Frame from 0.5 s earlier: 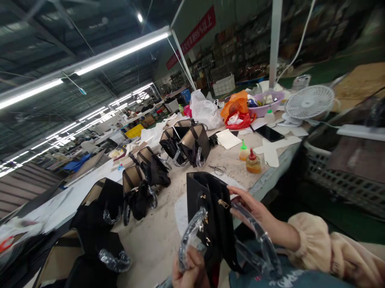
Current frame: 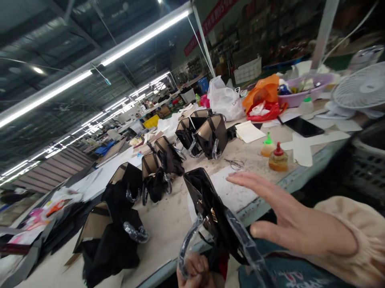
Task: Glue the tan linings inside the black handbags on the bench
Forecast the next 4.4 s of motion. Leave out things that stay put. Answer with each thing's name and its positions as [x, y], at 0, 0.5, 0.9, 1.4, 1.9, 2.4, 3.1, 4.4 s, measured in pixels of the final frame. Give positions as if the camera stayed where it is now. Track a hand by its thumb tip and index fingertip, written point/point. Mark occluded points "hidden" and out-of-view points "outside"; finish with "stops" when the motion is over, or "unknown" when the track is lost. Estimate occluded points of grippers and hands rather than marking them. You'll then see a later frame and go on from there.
black handbag with plastic-wrapped handles: [212, 216] [222, 216] [220, 214] [221, 202] [213, 202] [212, 206] [222, 213] [229, 207]
left hand: [195, 276]/[194, 278] [199, 278]/[193, 280] [199, 255]/[192, 258] [215, 244]/[208, 243] [211, 245]/[203, 245] [206, 239]/[199, 239] [194, 234]/[188, 233] [191, 241]/[186, 246]
right hand: [246, 225]/[230, 182] [250, 217]/[234, 212] [242, 231]/[236, 220] [237, 193]/[240, 188] [227, 185]/[230, 186] [231, 201]/[234, 206] [249, 251]/[250, 258] [247, 223]/[239, 217]

